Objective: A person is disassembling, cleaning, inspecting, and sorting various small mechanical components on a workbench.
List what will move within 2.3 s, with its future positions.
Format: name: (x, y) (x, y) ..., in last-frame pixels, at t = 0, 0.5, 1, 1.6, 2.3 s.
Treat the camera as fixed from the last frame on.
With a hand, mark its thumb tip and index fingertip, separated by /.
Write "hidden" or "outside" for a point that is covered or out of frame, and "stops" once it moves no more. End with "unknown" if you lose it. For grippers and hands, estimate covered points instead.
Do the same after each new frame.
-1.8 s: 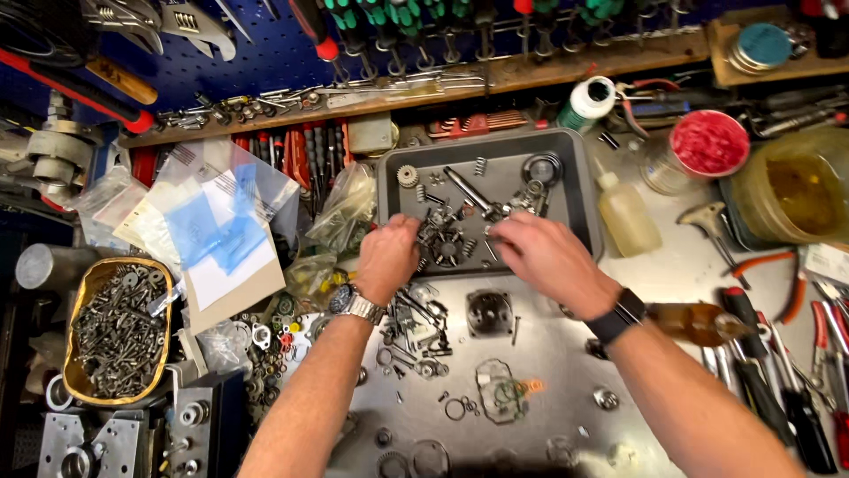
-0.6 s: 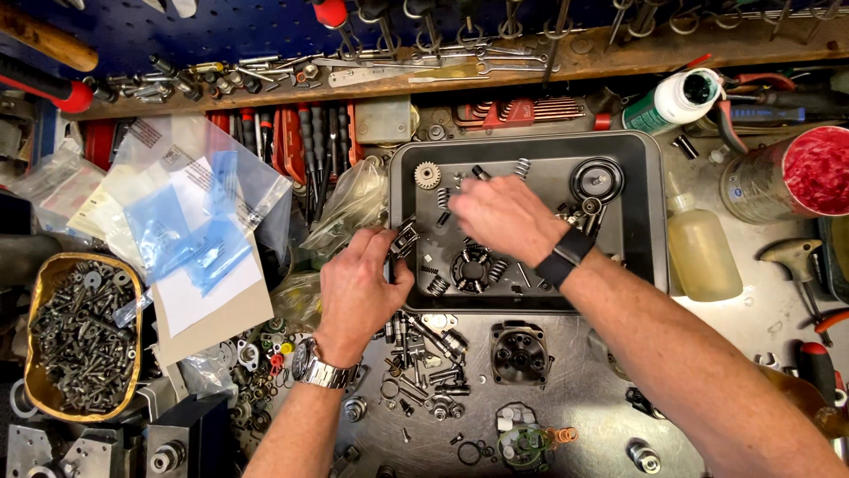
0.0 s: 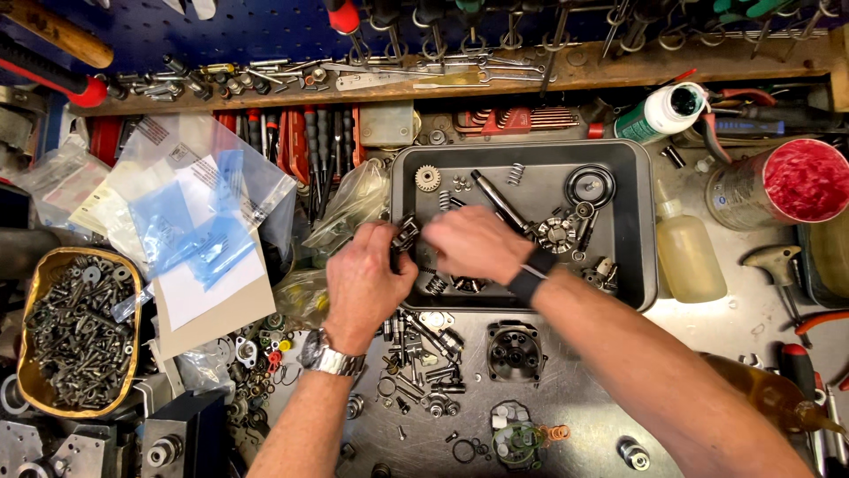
dark metal lever assembly: (406, 234) (446, 258) stops
left hand: (405, 260)/(399, 234) (440, 295)/(434, 277) outside/(508, 476) outside outside
right hand: (450, 255)/(446, 257) (590, 382)/(580, 366) outside outside outside

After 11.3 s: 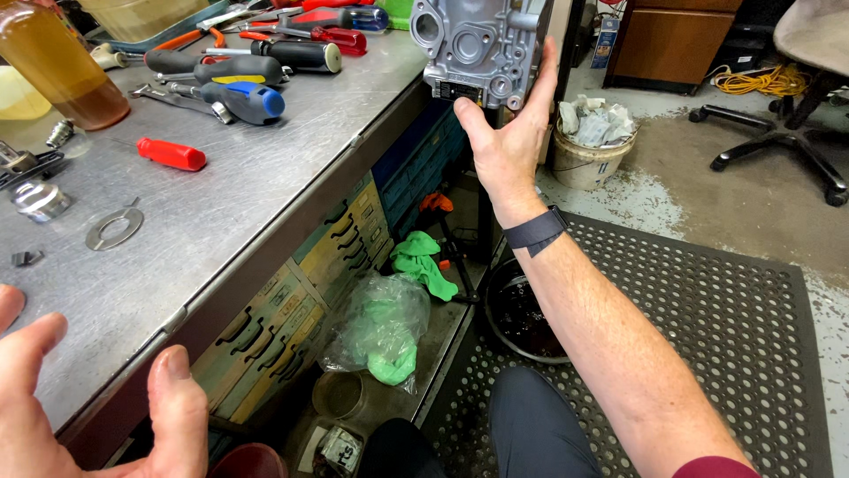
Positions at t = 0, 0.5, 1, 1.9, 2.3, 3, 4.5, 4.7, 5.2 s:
aluminium pump housing: (480, 46) (474, 32) (486, 58) (509, 47) outside outside outside outside outside
right hand: (465, 103)/(552, 39) (530, 62)/(550, 25) outside outside outside outside outside outside outside

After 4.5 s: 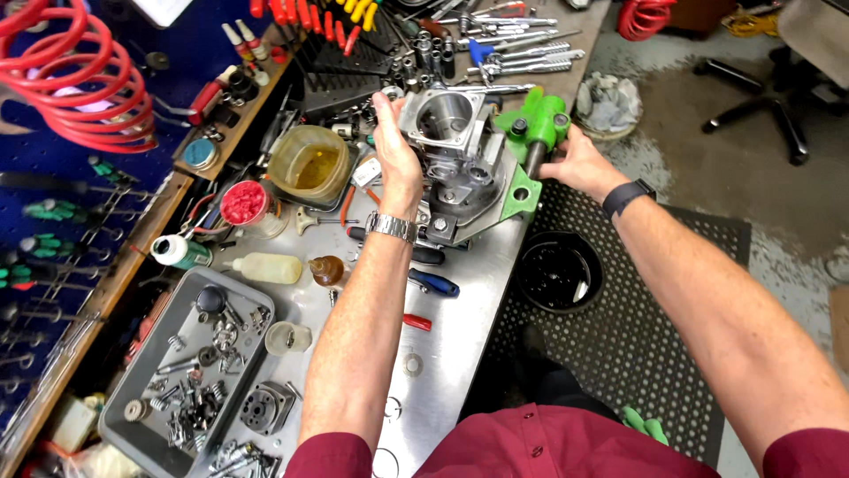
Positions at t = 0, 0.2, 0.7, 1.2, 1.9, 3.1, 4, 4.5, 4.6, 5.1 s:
aluminium pump housing: (448, 139) (453, 143) (463, 144) (458, 146) (453, 151) (431, 147) (431, 147) (431, 147) (431, 147) (436, 137)
green cloth rag: (643, 425) (643, 425) (643, 425) (643, 425) (643, 425) outside (597, 354) (606, 337) stops
left hand: (373, 104)/(422, 102) (377, 105)/(423, 104) (391, 93)/(428, 90) (388, 97)/(430, 96) (382, 103)/(414, 98) (542, 470)/(560, 439) (527, 408)/(510, 404) (428, 299)/(427, 285) (404, 237)/(402, 230) (401, 114)/(385, 105)
right hand: (526, 172)/(551, 131) (528, 180)/(554, 122) (539, 180)/(571, 128) (549, 165)/(555, 145) (567, 175)/(555, 150) unknown

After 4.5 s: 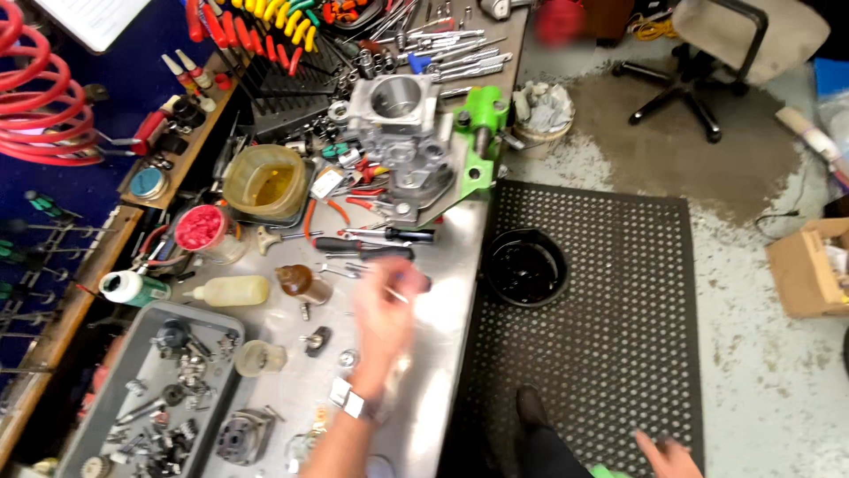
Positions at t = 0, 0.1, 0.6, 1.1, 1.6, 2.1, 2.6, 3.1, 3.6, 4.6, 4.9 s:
aluminium pump housing: (402, 126) (402, 126) (405, 122) (557, 67) (572, 215) (542, 231) (499, 238) stops
green swivel mounting fixture: (467, 177) (467, 177) (472, 165) (508, 120) (512, 192) (499, 192) (508, 191) stops
slotted steel rotor disc: (385, 410) (385, 410) (385, 410) (385, 410) (385, 410) (385, 410) (385, 410) (378, 413) (372, 429) (316, 450) (292, 444)
small steel vane: (372, 387) (372, 387) (372, 387) (372, 387) (372, 387) (372, 387) (372, 387) (372, 387) (367, 387) (257, 182) (295, 191)
left hand: (418, 278)/(415, 266) (388, 216)/(384, 211) (369, 104)/(352, 99) (594, 81)/(582, 61) (581, 308)/(565, 294) outside/(587, 476) outside outside/(368, 476) (370, 429)/(370, 420) (316, 454)/(314, 447) (288, 453)/(290, 439)

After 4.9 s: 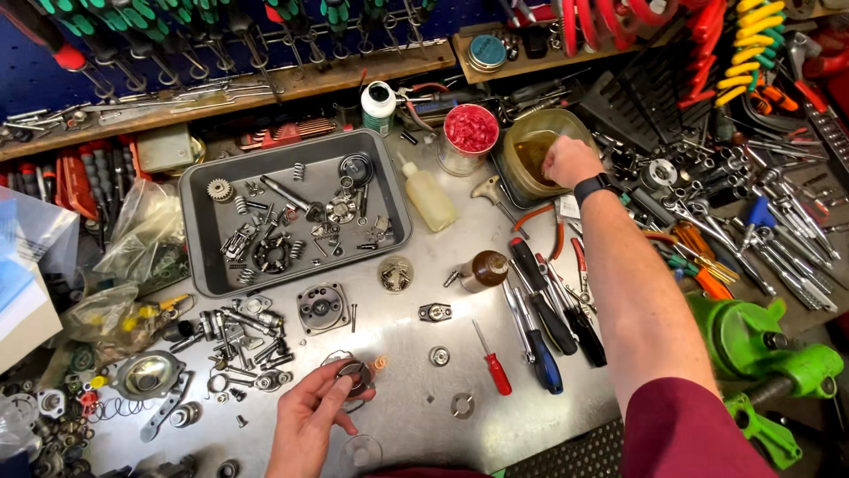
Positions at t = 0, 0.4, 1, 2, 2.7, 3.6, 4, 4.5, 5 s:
slotted steel rotor disc: (353, 377) (362, 348) (384, 428) (397, 464) (381, 474) stops
small steel vane: (547, 177) (549, 144) (401, 417) (413, 463) outside outside outside outside outside
left hand: (346, 382)/(353, 366) (357, 354)/(362, 338) (371, 428)/(397, 405) outside/(410, 442) (381, 476)/(393, 448) outside/(386, 450) outside/(388, 453) outside/(390, 455) outside/(382, 453)
right hand: (548, 173)/(544, 172) (550, 169)/(540, 165) (413, 416)/(407, 415) (416, 475)/(411, 459) outside/(403, 475) outside outside outside outside

